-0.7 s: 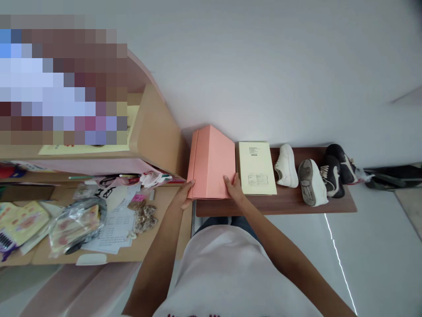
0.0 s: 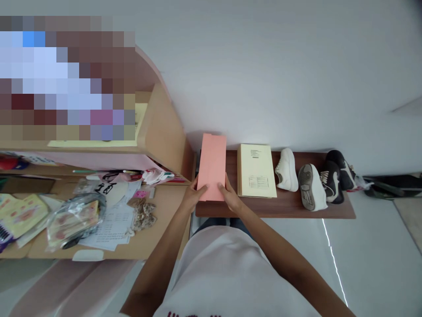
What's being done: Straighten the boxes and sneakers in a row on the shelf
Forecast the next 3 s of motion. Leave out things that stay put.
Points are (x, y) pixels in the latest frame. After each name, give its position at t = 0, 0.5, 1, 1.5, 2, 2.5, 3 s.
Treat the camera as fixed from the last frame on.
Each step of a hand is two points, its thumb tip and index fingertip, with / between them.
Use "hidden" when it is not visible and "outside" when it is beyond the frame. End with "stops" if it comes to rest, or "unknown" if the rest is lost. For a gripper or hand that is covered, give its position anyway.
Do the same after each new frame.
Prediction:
pink shoebox: (212, 166) (217, 169) (221, 169) (220, 167) stops
right hand: (219, 181)/(224, 170) (224, 183)/(227, 173) (235, 183)/(238, 172) (227, 183)/(239, 170) (230, 182)/(229, 175) (230, 182)/(230, 175) (231, 179)/(236, 170)

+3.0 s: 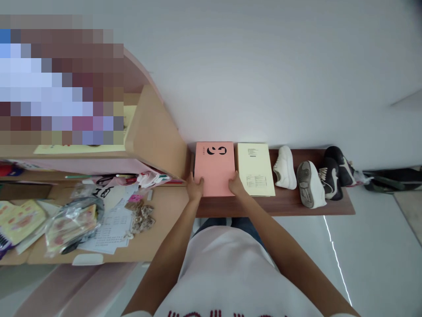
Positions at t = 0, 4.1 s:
left hand: (203, 177)/(194, 171) (252, 174)/(247, 175)
right hand: (229, 179)/(234, 169) (286, 173)/(278, 169)

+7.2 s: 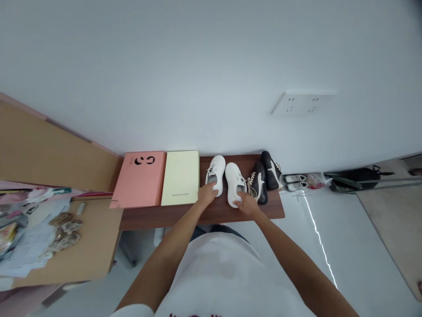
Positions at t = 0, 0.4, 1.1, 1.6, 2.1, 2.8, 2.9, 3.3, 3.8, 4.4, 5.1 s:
white sneaker: (235, 184) (232, 173) (228, 170) stops
black sneaker with white stripe: (258, 183) (258, 183) (258, 183) (258, 183) (257, 182) (257, 181) (258, 181) (254, 174) (253, 170) stops
left hand: (217, 192)/(215, 185) (217, 192)/(216, 189) (215, 192)/(215, 190) (227, 188)/(226, 185) (252, 199)/(251, 196) (258, 203)/(255, 201) (259, 202)/(256, 201) (260, 194)/(258, 193) (257, 187)/(257, 188) (260, 187)/(258, 185) (234, 187)/(231, 182)
right hand: (235, 202)/(235, 197) (231, 193)/(231, 190) (227, 192)/(227, 189) (242, 182)/(243, 182) (274, 184)/(274, 184) (273, 187)/(274, 183) (273, 188)/(273, 184) (273, 190)/(272, 187) (269, 188)/(268, 186) (267, 185)/(266, 182) (245, 182)/(243, 180)

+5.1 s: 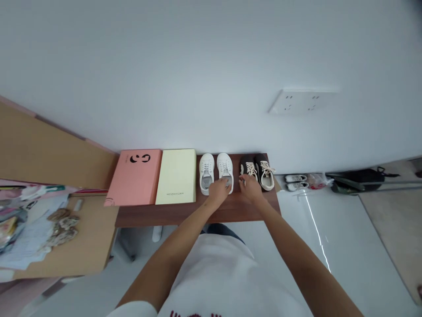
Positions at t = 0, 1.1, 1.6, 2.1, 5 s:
pale yellow shoebox: (176, 176) (176, 176) (176, 176) (176, 176) (195, 176)
white sneaker: (206, 173) (217, 172) (218, 175) stops
white sneaker: (226, 171) (236, 194) stops
black sneaker with white stripe: (248, 170) (248, 170) (251, 169) (254, 175) (244, 190)
black sneaker with white stripe: (264, 172) (264, 172) (266, 170) (268, 168) (255, 174)
left hand: (229, 187)/(227, 183) (213, 184)/(211, 177) (255, 186)/(257, 185) (252, 197)/(254, 195) (177, 202)/(178, 189)
right hand: (241, 183)/(239, 180) (258, 197)/(260, 197) unknown

